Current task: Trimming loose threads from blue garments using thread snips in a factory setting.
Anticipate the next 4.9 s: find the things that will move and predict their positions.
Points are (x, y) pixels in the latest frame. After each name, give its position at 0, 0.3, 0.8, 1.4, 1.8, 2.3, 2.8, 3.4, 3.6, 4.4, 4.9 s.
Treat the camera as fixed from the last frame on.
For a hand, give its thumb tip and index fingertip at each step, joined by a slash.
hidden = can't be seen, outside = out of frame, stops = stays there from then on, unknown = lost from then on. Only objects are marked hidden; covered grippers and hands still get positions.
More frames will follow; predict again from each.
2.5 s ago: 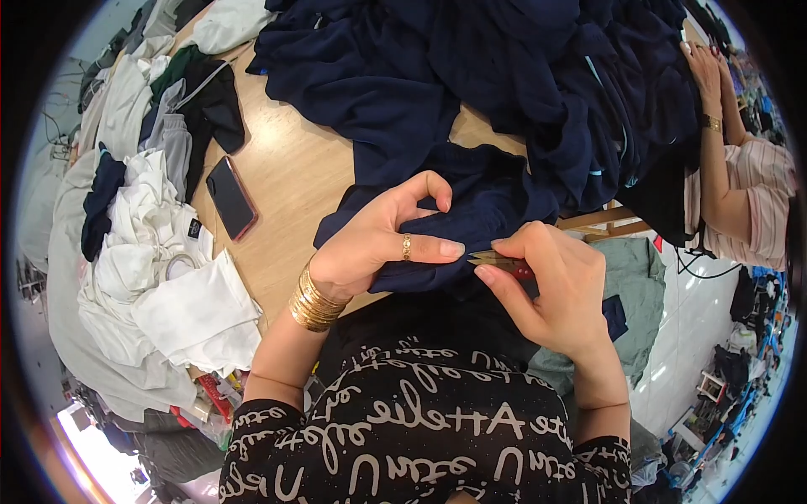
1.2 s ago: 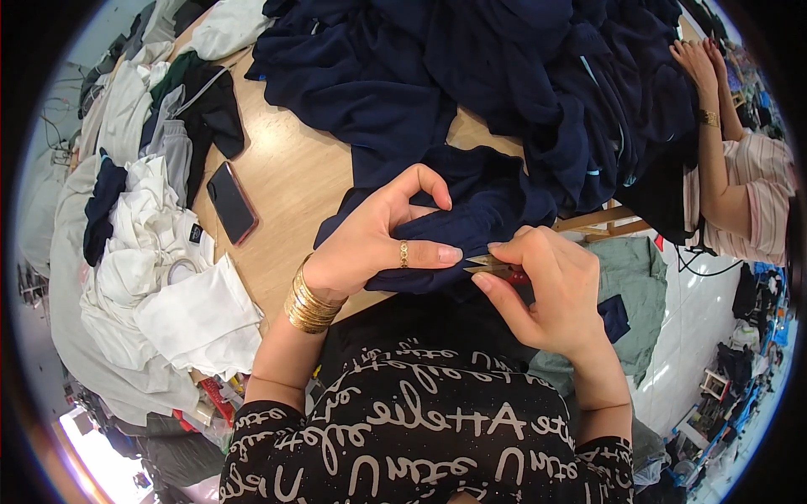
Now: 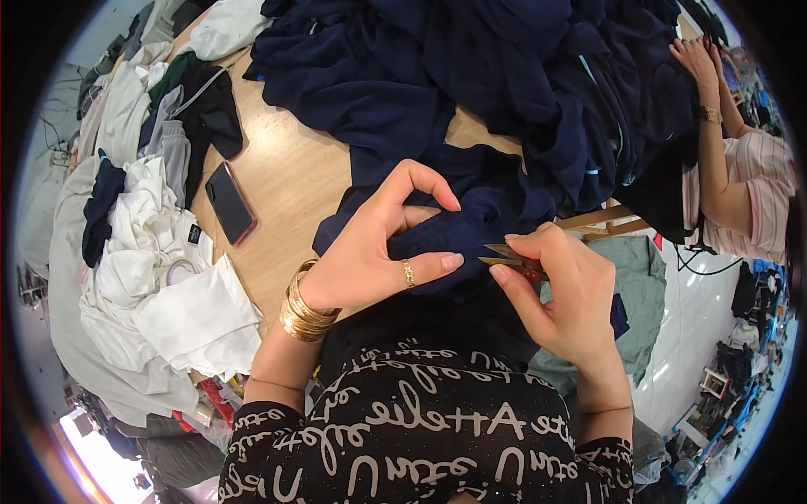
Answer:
red-handled thread snips: (520, 262) (536, 258) (553, 259) (561, 269) (519, 262) (544, 256) (521, 273) (525, 255) (526, 248) (498, 264) (510, 254)
navy blue garment: (464, 224) (463, 227) (468, 232) (466, 233) (460, 233) (463, 216) (461, 214) (460, 216) (457, 212) (462, 204) (465, 209)
left hand: (456, 266)/(448, 202) (452, 268)/(451, 204) (461, 272)/(462, 210) (452, 259)/(460, 211) (463, 261)/(471, 229) (459, 259)/(449, 251) (456, 253)/(459, 243) (454, 246)/(451, 248) (452, 244)/(452, 247) (470, 257)/(466, 255) (464, 249)/(458, 250)
right hand: (501, 267)/(519, 245) (505, 263)/(522, 230) (512, 249)/(524, 233) (500, 265)/(513, 230) (498, 253)/(503, 236) (488, 256)/(502, 231) (482, 273)/(495, 255) (506, 259)/(505, 215) (508, 270)/(534, 227) (493, 277)/(519, 260) (504, 266)/(533, 254)

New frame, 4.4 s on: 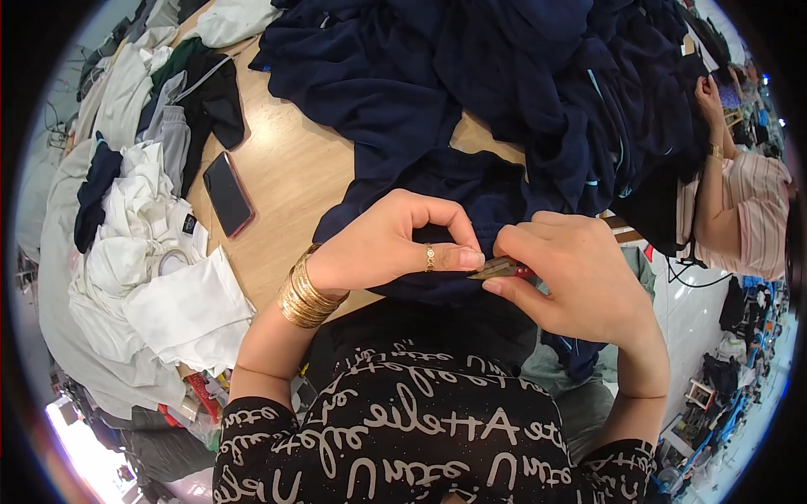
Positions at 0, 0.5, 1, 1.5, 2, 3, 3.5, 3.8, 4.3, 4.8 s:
red-handled thread snips: (504, 268) (517, 258) (508, 265) (510, 264) (509, 262) (552, 210) (529, 248) (554, 268) (606, 222) (515, 308)
navy blue garment: (472, 208) (474, 212) (477, 207) (479, 207) (480, 208) (474, 229) (471, 253) (468, 224) (472, 224) (476, 230)
left hand: (478, 260)/(472, 258) (472, 252)/(465, 252) (483, 256)/(477, 257) (484, 258)/(478, 259) (485, 258)/(479, 260) (457, 246)/(452, 244) (458, 286)/(464, 244) (469, 284)/(463, 258) (464, 281)/(460, 254) (466, 277)/(463, 243)
right hand: (499, 281)/(525, 265) (510, 270)/(539, 260) (506, 278)/(529, 261) (513, 275)/(531, 263) (508, 278)/(525, 262) (511, 239)/(506, 198) (494, 277)/(503, 265) (497, 259)/(508, 238) (569, 228)/(565, 230) (479, 299)/(500, 288)

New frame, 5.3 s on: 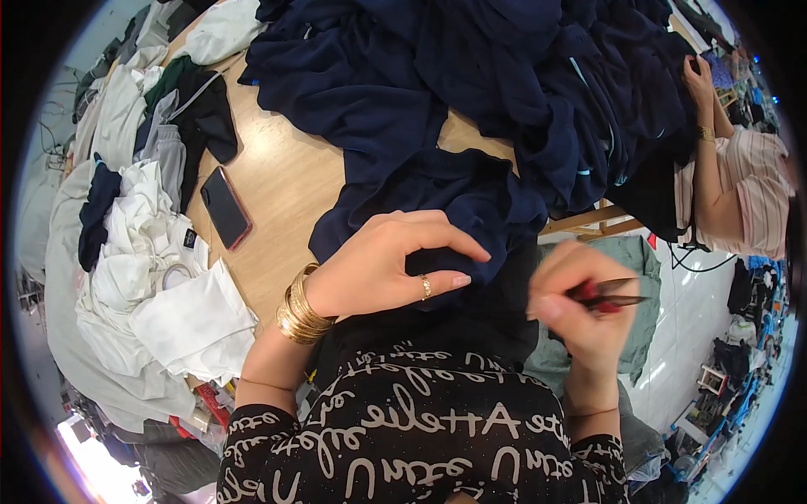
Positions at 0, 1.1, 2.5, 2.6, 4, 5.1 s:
red-handled thread snips: (603, 296) (539, 276) (491, 257) (471, 260) (460, 237) (481, 265)
navy blue garment: (462, 217) (431, 222) (430, 212) (430, 211) (429, 206) (428, 203)
left hand: (460, 282)/(476, 256) (407, 211)/(379, 201) (437, 244)/(438, 206) (437, 248)/(437, 212) (427, 241)/(425, 235) (429, 237)/(431, 215)
right hand: (528, 301)/(544, 301) (480, 285)/(492, 262) (460, 230)/(468, 213) (453, 227)/(461, 220) (446, 243)/(469, 243) (434, 262)/(443, 258)

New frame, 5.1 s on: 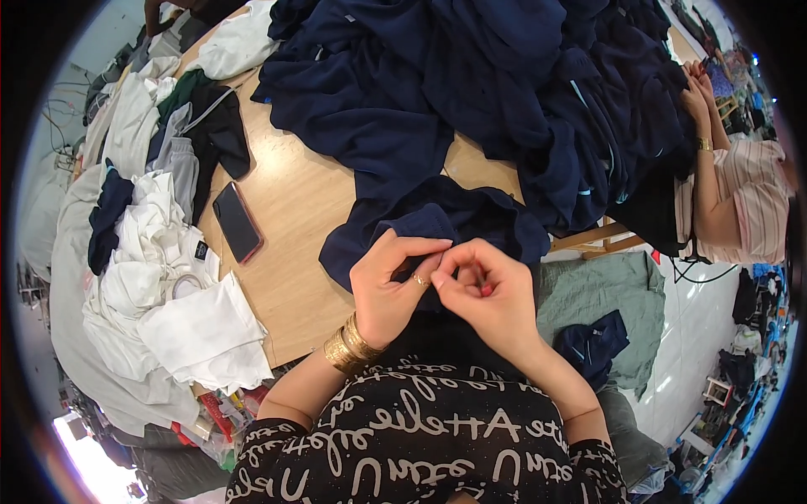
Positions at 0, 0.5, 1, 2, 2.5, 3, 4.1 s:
red-handled thread snips: (483, 283) (485, 248) (478, 279) (486, 248) (469, 249) (460, 249) (488, 223)
navy blue garment: (434, 224) (440, 231) (411, 224) (431, 259) (427, 230) (428, 224) (426, 244)
left hand: (435, 257)/(437, 236) (427, 244)/(422, 233) (442, 255)/(446, 235) (418, 239)/(419, 237) (406, 238)/(403, 239) (417, 254)/(414, 250) (433, 271)/(424, 231)
right hand: (439, 280)/(448, 276) (465, 254)/(483, 236) (439, 270)/(450, 262) (464, 245)/(479, 241) (454, 249)/(471, 249) (445, 253)/(463, 251) (447, 234)/(459, 243)

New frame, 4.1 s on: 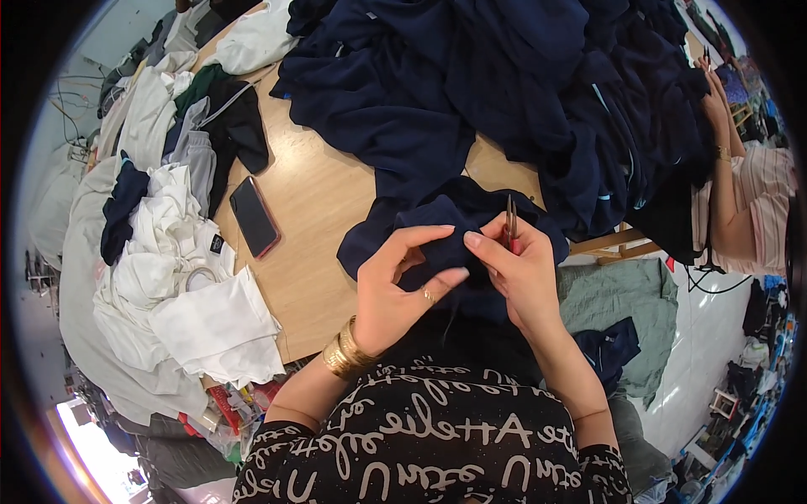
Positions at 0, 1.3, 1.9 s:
red-handled thread snips: (511, 226) (493, 253) (485, 258)
navy blue garment: (448, 244) (453, 227) (457, 224)
left hand: (455, 271)/(446, 231) (441, 243)/(440, 238) (456, 254)/(449, 246)
right hand: (469, 234)/(481, 244) (476, 260)/(497, 252) (472, 262)/(490, 263)

